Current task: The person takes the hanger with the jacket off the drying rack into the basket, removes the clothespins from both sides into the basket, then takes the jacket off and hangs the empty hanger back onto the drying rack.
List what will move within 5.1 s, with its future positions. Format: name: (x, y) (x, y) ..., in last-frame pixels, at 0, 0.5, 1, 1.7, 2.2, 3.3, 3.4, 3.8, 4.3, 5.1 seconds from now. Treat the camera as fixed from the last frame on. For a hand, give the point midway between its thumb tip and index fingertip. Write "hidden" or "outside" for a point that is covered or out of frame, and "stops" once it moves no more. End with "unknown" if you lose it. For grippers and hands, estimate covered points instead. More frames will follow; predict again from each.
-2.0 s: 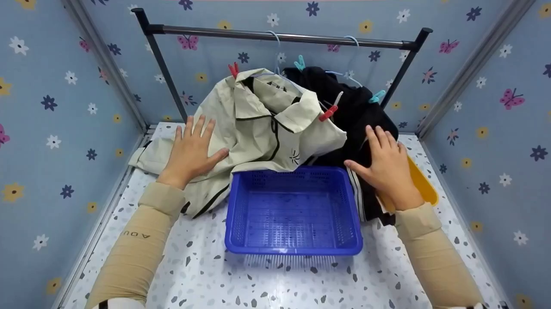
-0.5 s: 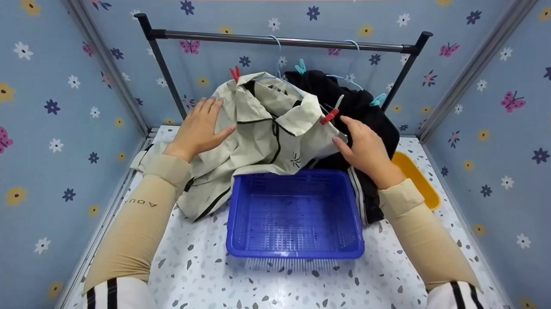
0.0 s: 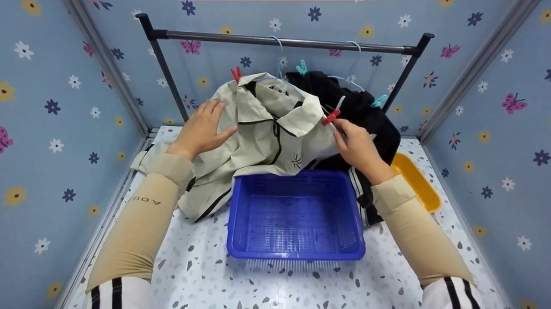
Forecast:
beige jacket: (252, 142) (252, 141) (252, 141) (253, 140) (253, 141) (252, 140) (252, 140) (252, 133) (251, 131) (250, 122)
light blue hanger: (280, 76) (281, 77) (280, 77) (279, 76) (279, 77) (277, 73) (278, 72) (280, 60) (277, 56) (274, 42)
red clothespin: (331, 117) (333, 114) (333, 111) (334, 107) (334, 106) (333, 104) (334, 103) (336, 95) (337, 91) (344, 77)
red clothespin: (236, 75) (236, 75) (231, 76) (227, 78) (226, 79) (218, 80) (218, 79) (215, 68) (209, 64) (199, 54)
left hand: (226, 111) (219, 103) (217, 94) (218, 86) (218, 85) (208, 85) (208, 85) (206, 74) (199, 71) (191, 61)
right hand: (327, 123) (328, 119) (329, 115) (332, 113) (332, 113) (328, 110) (329, 109) (331, 102) (332, 97) (339, 85)

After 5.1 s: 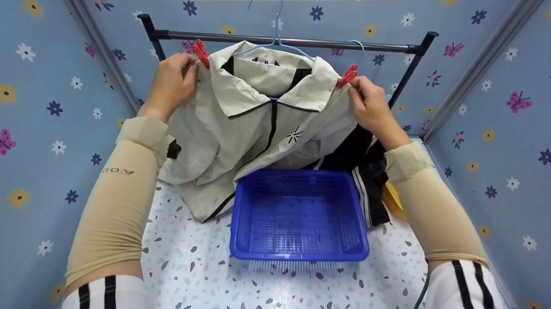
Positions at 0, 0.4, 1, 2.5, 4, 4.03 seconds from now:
beige jacket: (252, 123) (254, 129) (257, 145) (258, 174) (262, 182) (262, 183)
light blue hanger: (276, 42) (283, 49) (294, 80) (302, 143) (302, 172) (302, 172)
red clothespin: (347, 76) (351, 83) (359, 110) (363, 165) (360, 190) (360, 190)
red clothespin: (201, 54) (207, 66) (220, 97) (238, 161) (242, 188) (242, 188)
left hand: (193, 61) (196, 74) (208, 106) (228, 168) (233, 194) (233, 194)
right hand: (342, 85) (347, 93) (355, 119) (358, 172) (355, 195) (356, 195)

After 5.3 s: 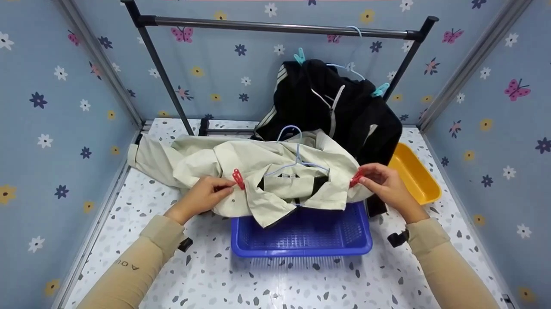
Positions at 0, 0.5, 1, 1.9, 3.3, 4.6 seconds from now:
red clothespin: (356, 178) (355, 179) (357, 178) (370, 171) (406, 160) (415, 159)
right hand: (352, 172) (352, 173) (356, 170) (369, 164) (401, 150) (405, 153)

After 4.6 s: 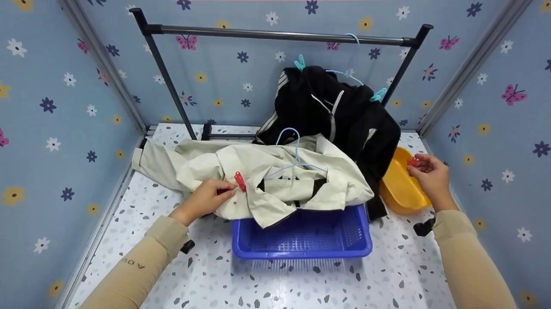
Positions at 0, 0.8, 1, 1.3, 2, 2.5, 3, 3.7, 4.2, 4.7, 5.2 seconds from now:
red clothespin: (413, 162) (401, 174) (399, 175) (394, 177) (395, 186) stops
right hand: (404, 157) (393, 169) (391, 170) (386, 173) (386, 182) (392, 172) (396, 160) (403, 152) (403, 149) (398, 146) (387, 146)

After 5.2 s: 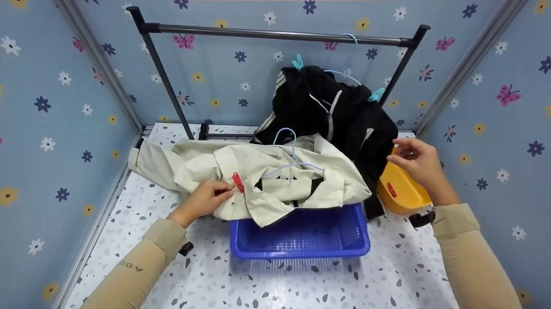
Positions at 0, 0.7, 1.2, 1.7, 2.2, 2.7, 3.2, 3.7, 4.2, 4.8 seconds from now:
right hand: (385, 146) (364, 151) (349, 153) (335, 154) (323, 155) (311, 157) (296, 160) (281, 163) (265, 168) (244, 172)

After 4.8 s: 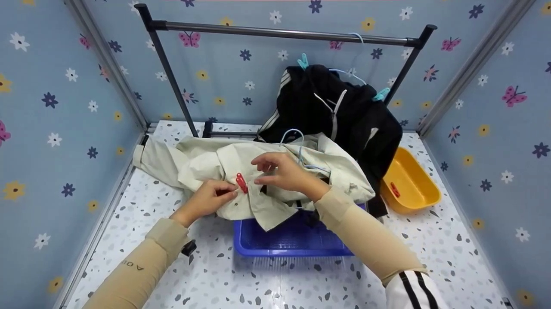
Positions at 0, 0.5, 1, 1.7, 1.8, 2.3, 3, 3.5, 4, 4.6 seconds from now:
red clothespin: (242, 183) (242, 183) (242, 186) (242, 184) (241, 182) (249, 170) (270, 169) (283, 168) (298, 164) (318, 158)
right hand: (248, 169) (236, 175) (232, 181) (234, 179) (234, 176) (241, 168) (262, 168) (275, 167) (291, 162) (310, 156)

